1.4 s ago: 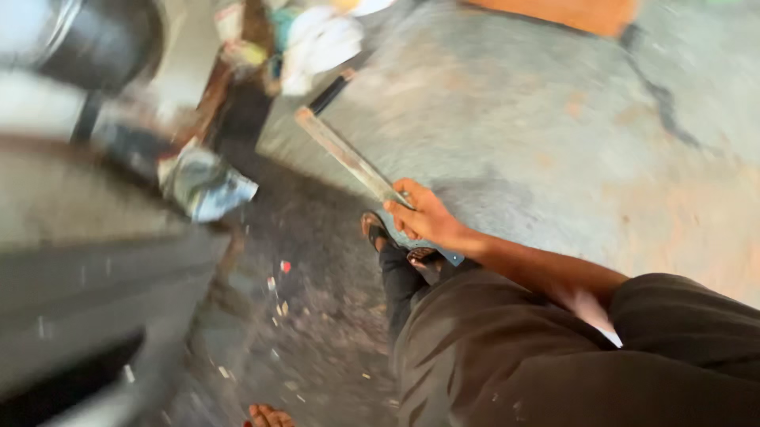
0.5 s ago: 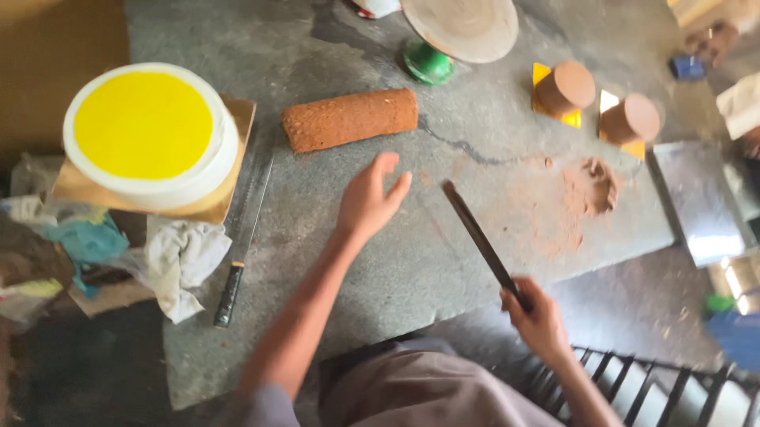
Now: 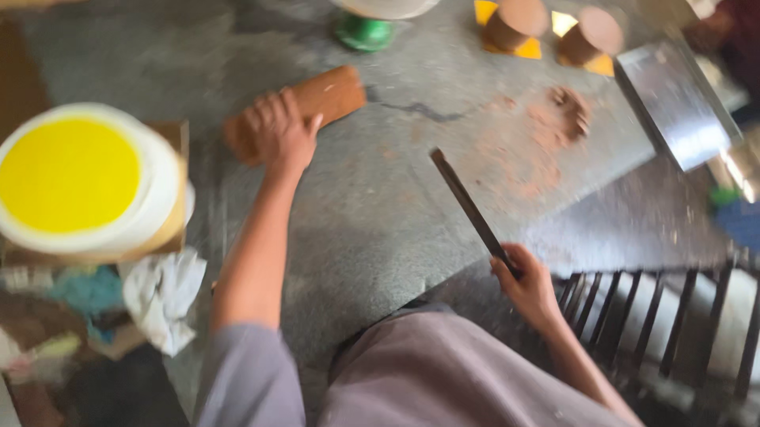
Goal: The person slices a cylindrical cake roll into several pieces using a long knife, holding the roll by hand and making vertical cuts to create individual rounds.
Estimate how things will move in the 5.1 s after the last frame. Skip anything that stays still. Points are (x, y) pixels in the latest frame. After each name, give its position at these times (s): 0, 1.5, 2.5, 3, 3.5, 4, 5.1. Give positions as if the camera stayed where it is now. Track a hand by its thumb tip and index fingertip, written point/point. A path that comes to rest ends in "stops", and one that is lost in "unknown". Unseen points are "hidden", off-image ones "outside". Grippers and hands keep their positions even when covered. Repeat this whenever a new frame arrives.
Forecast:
long knife with blue handle: (481, 225) (500, 166) (467, 197) (442, 192) (400, 224) (433, 203) (437, 201)
brown cylindrical cake roll: (297, 113) (387, 211) (365, 218) (368, 217) (323, 255) stops
left hand: (321, 116)/(284, 90) (398, 189)/(376, 182) (319, 236)/(288, 234) (332, 245)/(288, 238) (392, 234)/(366, 187) stops
right hand: (494, 263)/(497, 251) (507, 192)/(503, 188) (470, 208)/(469, 205) (458, 215)/(456, 198) (425, 241)/(417, 221) (439, 216)/(438, 201) (451, 212)/(441, 203)

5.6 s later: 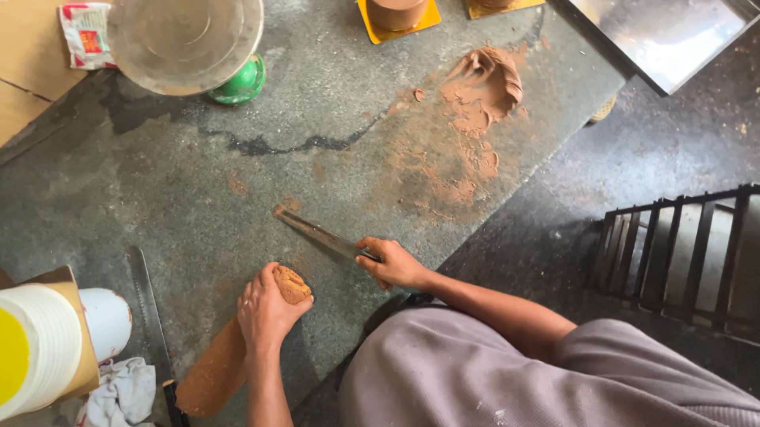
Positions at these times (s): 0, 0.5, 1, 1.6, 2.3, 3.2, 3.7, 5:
long knife with blue handle: (342, 247) (348, 243) (344, 247) (338, 270) (304, 295) (289, 290) (295, 298) (304, 296)
right hand: (359, 259)/(357, 247) (356, 252)/(358, 245) (354, 262)/(357, 252) (342, 292)/(351, 277) (332, 324)/(323, 307) (316, 323)/(309, 304) (322, 327)/(312, 308) (330, 320)/(321, 302)

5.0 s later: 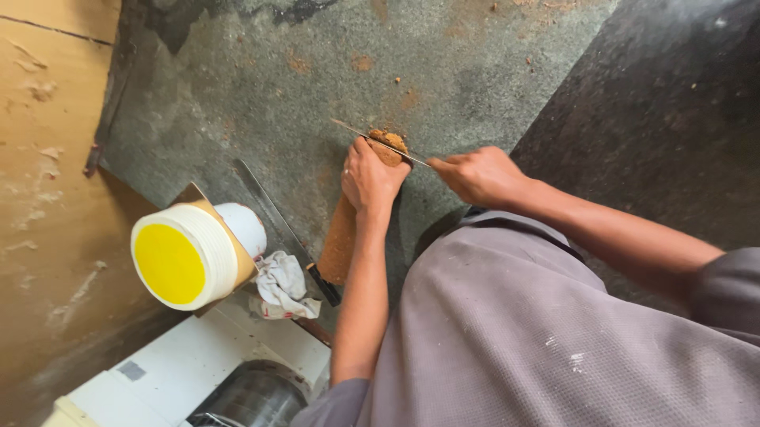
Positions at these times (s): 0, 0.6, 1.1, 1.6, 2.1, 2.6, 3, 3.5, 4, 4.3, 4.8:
long knife with blue handle: (411, 158) (424, 157) (428, 162) (455, 105) (429, 137) (427, 145) (458, 126) (515, 53) (424, 54) (452, 74) (418, 92)
brown cylindrical cake roll: (356, 211) (358, 207) (358, 210) (357, 211) (356, 214) (357, 210) (361, 201) (354, 199) (366, 187) (362, 186) (369, 192)
thin spiral cake slice: (387, 138) (387, 138) (387, 138) (437, 65) (351, 95) stops
left hand: (407, 156)/(368, 145) (406, 156)/(366, 134) (407, 156)/(366, 138) (398, 195)/(340, 160) (347, 261)/(310, 256) (357, 244)/(315, 249) (358, 240)/(307, 238) (389, 170)/(340, 155) (422, 149)/(358, 122) (416, 149)/(356, 124) (418, 152)/(361, 132)
right hand: (446, 177)/(431, 161) (459, 179)/(443, 161) (464, 182)/(447, 165) (478, 138)/(471, 121) (453, 160)/(449, 145) (446, 164)/(441, 145) (474, 146)/(472, 127) (520, 82)/(525, 62) (449, 75)/(441, 58) (487, 90)/(478, 77) (446, 106)/(438, 92)

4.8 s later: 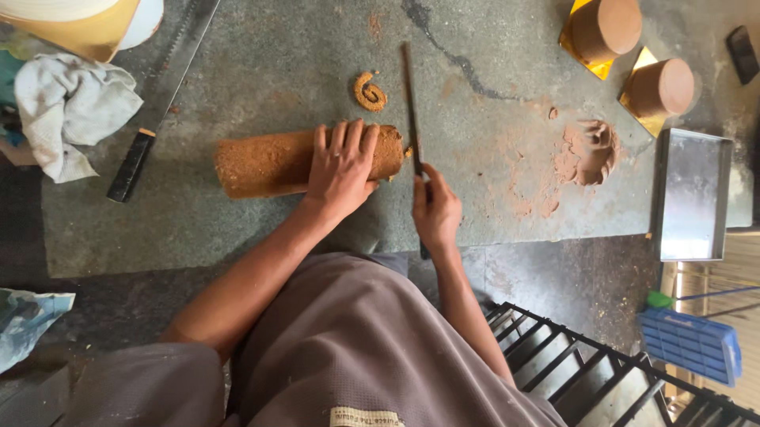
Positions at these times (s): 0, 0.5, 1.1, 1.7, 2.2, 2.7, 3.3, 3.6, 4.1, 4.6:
long knife with blue handle: (417, 154) (413, 165) (400, 179) (417, 199) (425, 166) (415, 169) (399, 171) (404, 169) (403, 190) (431, 195)
right hand: (418, 183)/(425, 170) (413, 196)/(420, 184) (411, 203)/(416, 184) (421, 208)/(415, 196) (416, 193)/(423, 177) (405, 202)/(418, 184) (394, 198)/(406, 180) (401, 199)/(413, 182) (401, 216)/(412, 199) (425, 212)/(432, 204)

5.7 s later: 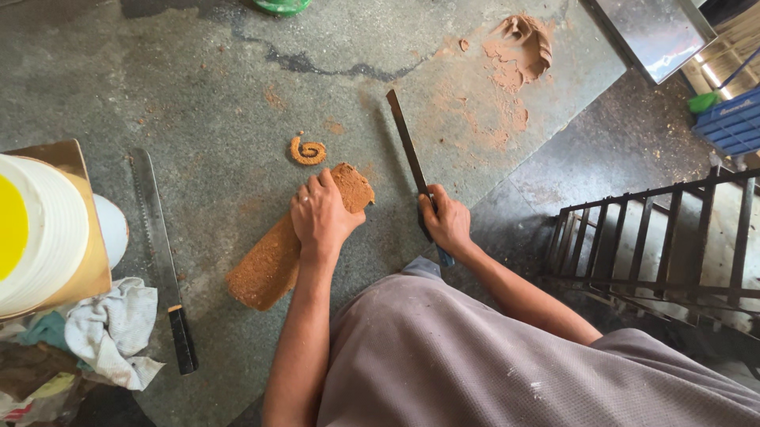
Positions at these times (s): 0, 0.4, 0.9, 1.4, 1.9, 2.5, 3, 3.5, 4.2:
left hand: (361, 213)/(324, 178) (361, 214)/(323, 173) (360, 214)/(324, 178) (358, 213)/(324, 179) (359, 214)/(325, 178) (359, 213)/(322, 173) (358, 215)/(323, 179) (372, 221)/(328, 164) (446, 217)/(403, 83)

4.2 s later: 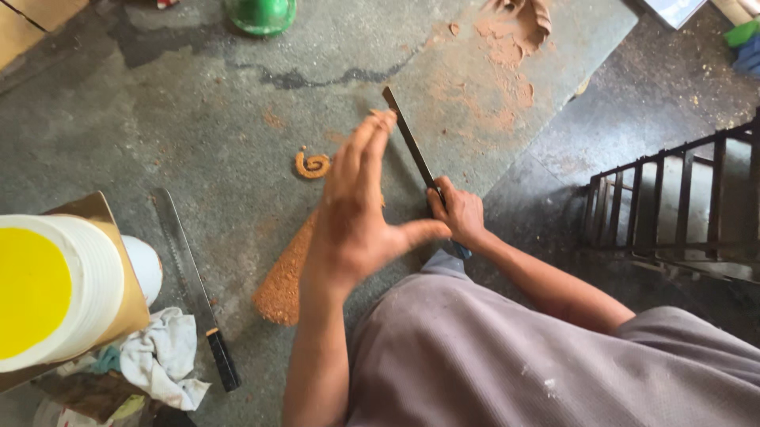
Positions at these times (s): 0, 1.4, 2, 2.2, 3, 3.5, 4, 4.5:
long knife with blue handle: (426, 174) (424, 173) (409, 190) (384, 204) (407, 222) (434, 211) (410, 192) (411, 189)
left hand: (446, 217)/(380, 94) (371, 221)/(325, 174) (377, 212)/(335, 176) (371, 209)/(339, 182) (375, 212)/(337, 179) (336, 277)/(281, 242) (354, 248)/(307, 211) (352, 248)/(306, 215)
right hand: (428, 189)/(435, 181) (429, 192)/(435, 187) (423, 209)/(425, 199) (410, 225)/(407, 213) (427, 242)/(422, 229) (455, 238)/(451, 223) (425, 211)/(422, 196) (425, 208)/(425, 195)

